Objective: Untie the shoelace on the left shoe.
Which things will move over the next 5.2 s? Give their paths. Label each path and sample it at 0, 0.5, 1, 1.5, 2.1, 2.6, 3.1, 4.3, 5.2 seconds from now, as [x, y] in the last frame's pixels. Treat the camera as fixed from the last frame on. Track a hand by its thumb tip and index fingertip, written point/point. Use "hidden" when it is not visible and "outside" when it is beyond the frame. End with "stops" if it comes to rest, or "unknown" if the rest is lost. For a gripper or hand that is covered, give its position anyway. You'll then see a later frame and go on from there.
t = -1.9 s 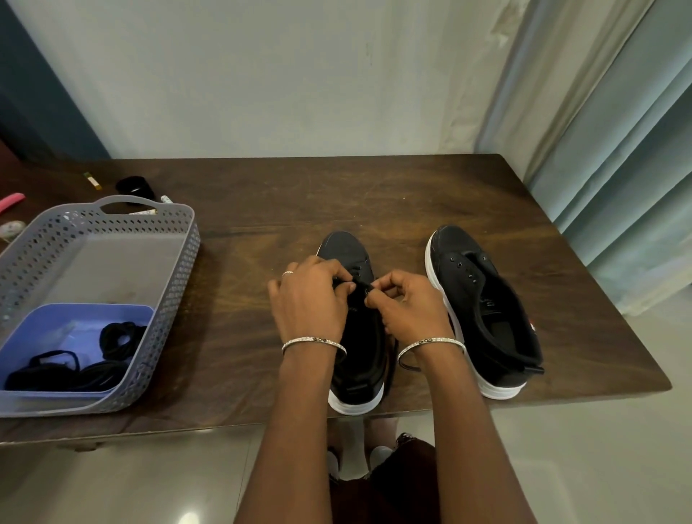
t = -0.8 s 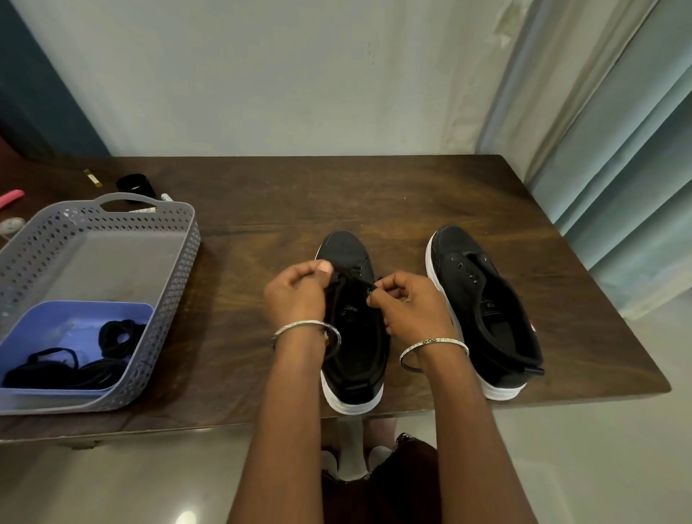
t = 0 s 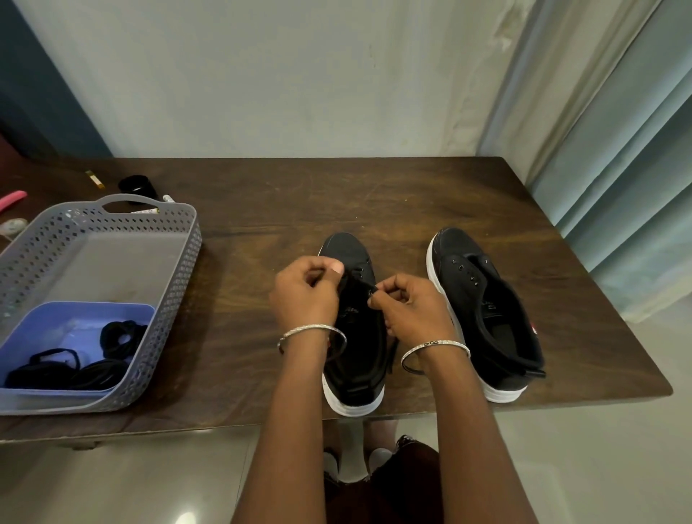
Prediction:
left hand: [336, 265]/[339, 263] [350, 279]/[350, 266] [310, 273]/[315, 272] [351, 285]/[350, 272] [312, 268]/[308, 264] [346, 281]/[347, 282] [347, 271]/[342, 256] [340, 293]/[330, 296] [332, 289]/[332, 283]
right hand: [367, 300]/[362, 291] [364, 298]/[362, 289] [366, 300]/[363, 292] [367, 299]/[362, 291] [364, 300]/[361, 293] [367, 300]/[363, 291] [363, 300]/[360, 291] [359, 271]/[359, 267] [363, 280]/[372, 264]

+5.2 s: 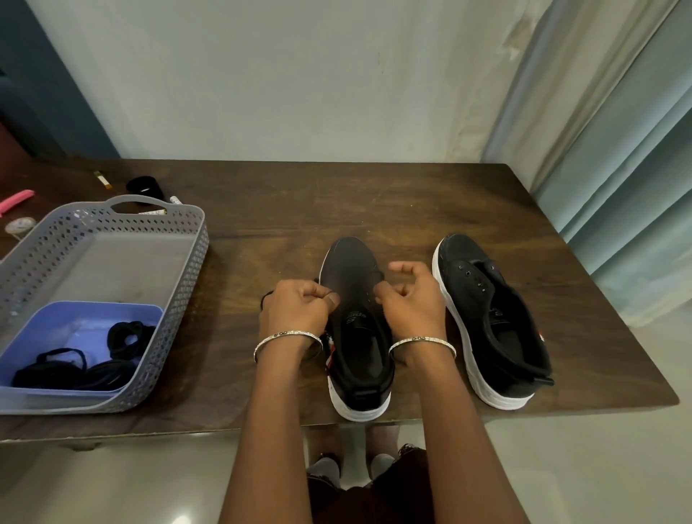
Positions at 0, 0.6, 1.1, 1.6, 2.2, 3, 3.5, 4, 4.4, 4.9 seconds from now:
black shoelace: [356, 288] [357, 290] [337, 295] [354, 282] [358, 281] [344, 289] [356, 281] [358, 283] [345, 286] [359, 283]
right hand: [371, 284]/[381, 268] [396, 281]/[388, 287] [348, 292]/[347, 290] [372, 280]/[375, 264] [392, 270]/[388, 275] [356, 279]/[353, 286] [377, 272]/[380, 258] [387, 278]/[384, 284] [352, 288]/[348, 276] [391, 295]/[389, 301]

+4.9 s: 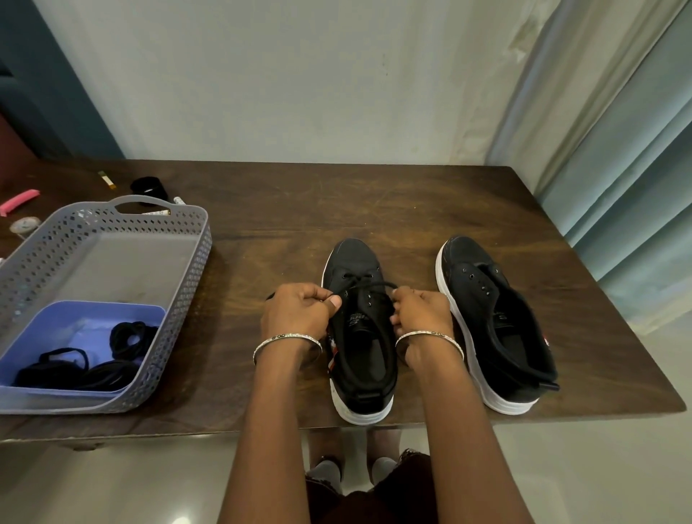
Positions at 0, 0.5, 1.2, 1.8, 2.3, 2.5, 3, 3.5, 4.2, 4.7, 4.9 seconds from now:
black shoelace: [362, 285] [360, 283] [359, 283] [347, 285] [360, 282] [351, 282] [361, 280] [348, 284] [356, 281] stops
right hand: [394, 298]/[393, 304] [396, 280]/[392, 273] [384, 274]/[378, 285] [353, 286]/[358, 281] [389, 278]/[398, 269] [364, 281]/[358, 262] [402, 285]/[390, 289] [354, 286]/[354, 276] [378, 266]/[386, 250] [407, 271]/[398, 278] [391, 274]/[400, 261]

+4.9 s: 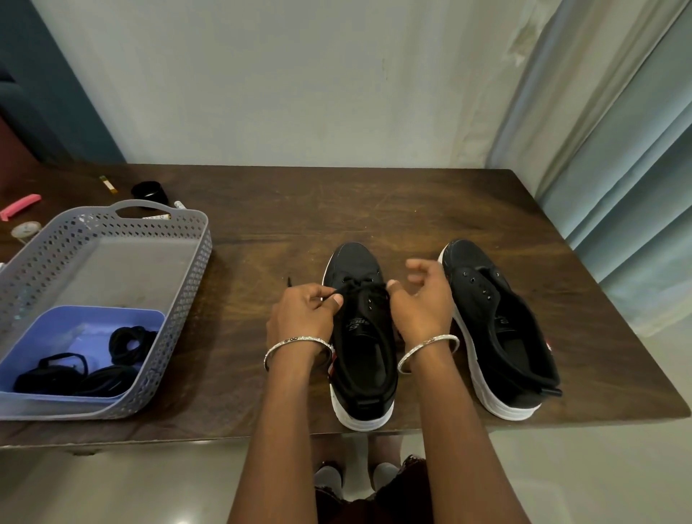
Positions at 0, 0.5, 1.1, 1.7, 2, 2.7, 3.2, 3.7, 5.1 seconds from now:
left hand: [344, 293]/[344, 286] [339, 295]/[338, 296] [342, 295]/[342, 295] [344, 295]/[344, 287] [346, 293]/[344, 286] [339, 293]/[353, 265] [351, 281]/[356, 277] [341, 282]/[345, 279] [343, 277]/[343, 275]
right hand: [391, 278]/[400, 265] [408, 285]/[400, 283] [382, 287]/[377, 295] [360, 288]/[358, 284] [400, 260]/[389, 263] [416, 284]/[394, 267] [367, 292]/[375, 297] [363, 316]/[377, 316] [364, 314]/[376, 317]

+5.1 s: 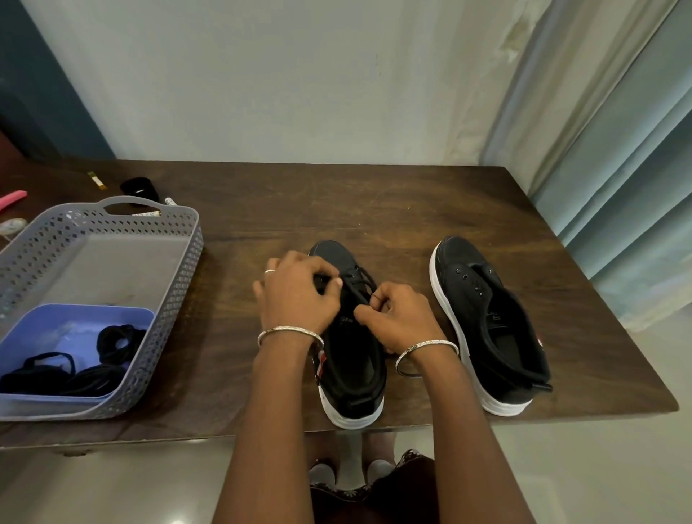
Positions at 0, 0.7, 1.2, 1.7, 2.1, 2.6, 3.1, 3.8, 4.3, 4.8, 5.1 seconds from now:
black shoelace: [353, 286] [337, 283] [353, 287] [340, 284] [352, 288] [339, 282] [356, 284] [356, 285] [342, 283] stops
left hand: [335, 274]/[336, 271] [272, 279]/[279, 281] [344, 283]/[342, 276] [294, 266]/[295, 272] [342, 284]/[342, 277] [291, 266]/[284, 251] [346, 271]/[349, 272] [344, 285]/[342, 278] [275, 284]/[278, 278] [328, 279]/[335, 268] [306, 275]/[316, 274]

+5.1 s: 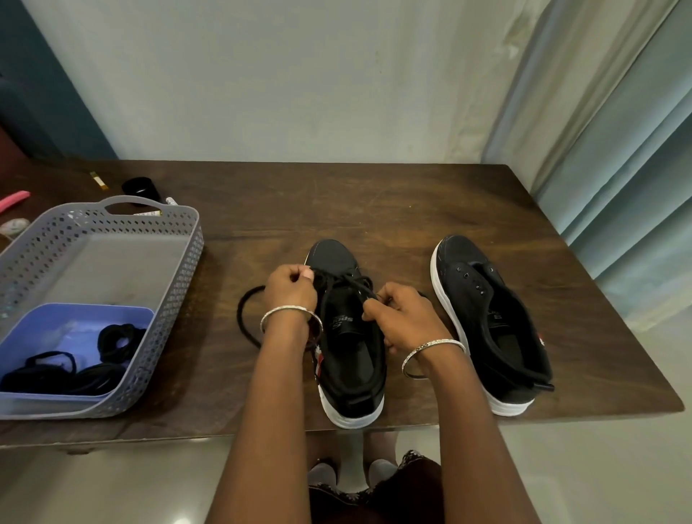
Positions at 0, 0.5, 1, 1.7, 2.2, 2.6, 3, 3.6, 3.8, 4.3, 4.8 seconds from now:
left hand: [306, 273]/[315, 272] [343, 274]/[344, 278] [322, 274]/[332, 284] [326, 273]/[331, 276] [279, 253]/[282, 252] [325, 268]/[332, 272] [268, 273]/[279, 272] [319, 264]/[324, 269] [275, 277]/[287, 281] [330, 273]/[335, 271] [274, 277]/[283, 273]

